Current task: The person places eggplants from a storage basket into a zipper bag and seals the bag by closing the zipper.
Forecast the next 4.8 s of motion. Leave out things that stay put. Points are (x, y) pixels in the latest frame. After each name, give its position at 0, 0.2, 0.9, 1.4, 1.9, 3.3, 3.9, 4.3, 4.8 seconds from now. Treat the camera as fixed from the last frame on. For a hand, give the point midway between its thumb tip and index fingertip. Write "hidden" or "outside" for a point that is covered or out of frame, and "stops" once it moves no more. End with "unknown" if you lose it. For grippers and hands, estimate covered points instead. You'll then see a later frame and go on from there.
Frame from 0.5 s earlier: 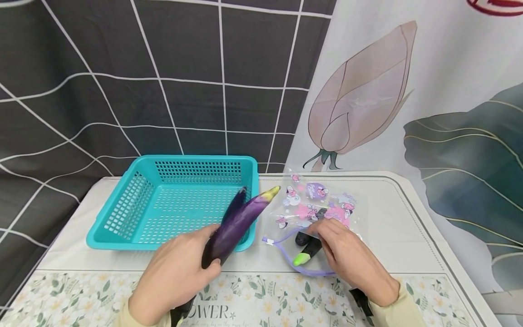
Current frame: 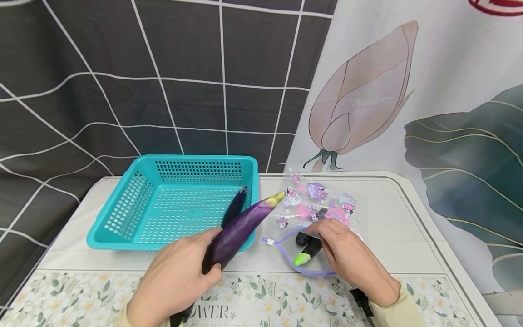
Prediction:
long purple eggplant: (239, 232) (240, 235) (243, 243) (248, 254) (252, 261) (271, 256) (280, 261) (288, 265) (294, 271)
left hand: (223, 248) (224, 251) (228, 260) (231, 276) (233, 284) (253, 273) (264, 279) (270, 284) (276, 289)

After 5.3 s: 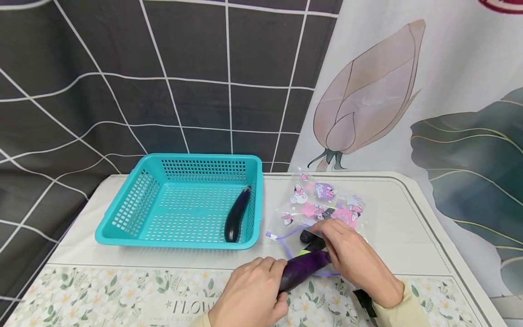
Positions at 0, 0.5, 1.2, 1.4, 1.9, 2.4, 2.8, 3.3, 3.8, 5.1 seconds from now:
long purple eggplant: (300, 269) (304, 270) (308, 271) (309, 271) (311, 271) (313, 270) (315, 269) (316, 268) (318, 267) (324, 263)
left hand: (286, 285) (291, 284) (293, 285) (293, 284) (297, 285) (299, 283) (301, 283) (301, 282) (305, 283) (316, 280)

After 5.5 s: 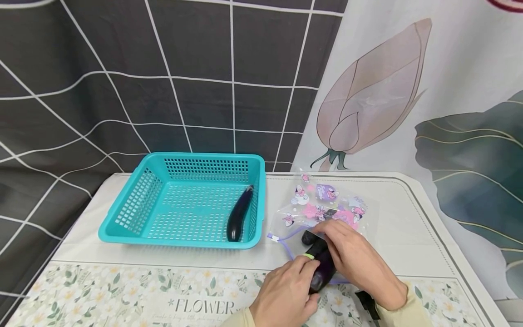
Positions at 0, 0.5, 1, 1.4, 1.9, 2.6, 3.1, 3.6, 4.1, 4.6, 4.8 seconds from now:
long purple eggplant: (328, 261) (329, 259) (330, 256) (332, 255) (335, 253) stops
left hand: (322, 279) (323, 276) (323, 275) (322, 275) (325, 285) (327, 288) (326, 286) (324, 282) (316, 273) (304, 259) (297, 254)

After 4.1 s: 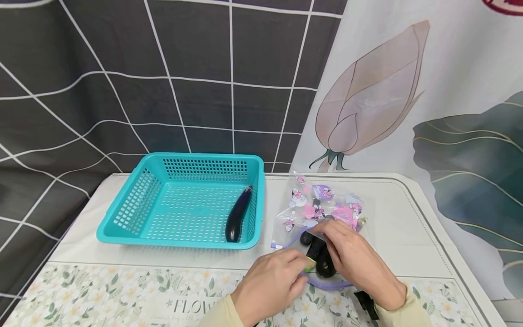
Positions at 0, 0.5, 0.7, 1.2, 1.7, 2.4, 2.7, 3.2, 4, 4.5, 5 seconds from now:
left hand: (315, 273) (302, 259) (296, 254) (281, 243) (264, 230) (243, 213) (238, 208) (234, 205) (230, 201) (234, 198) (238, 196)

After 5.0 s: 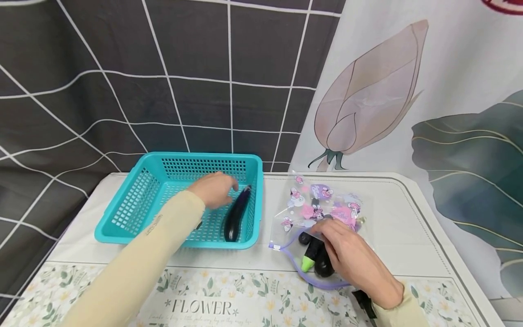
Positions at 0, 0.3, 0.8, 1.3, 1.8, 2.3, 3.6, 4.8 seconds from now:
small dark curved eggplant: (235, 213) (235, 213) (235, 213) (235, 213) (235, 213) (234, 213) (232, 209) (229, 200)
left hand: (237, 196) (238, 194) (243, 195) (245, 196) (246, 203) (245, 202) (244, 197) (235, 186)

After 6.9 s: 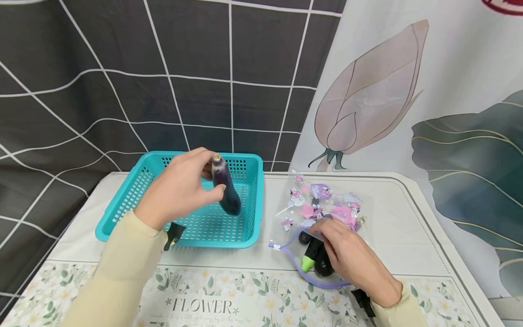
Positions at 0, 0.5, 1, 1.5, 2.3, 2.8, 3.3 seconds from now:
small dark curved eggplant: (226, 186) (229, 195) (241, 208) (256, 229) (272, 254) (284, 262) (292, 270)
left hand: (224, 177) (227, 193) (237, 209) (250, 231) (269, 263) (282, 281) (290, 286)

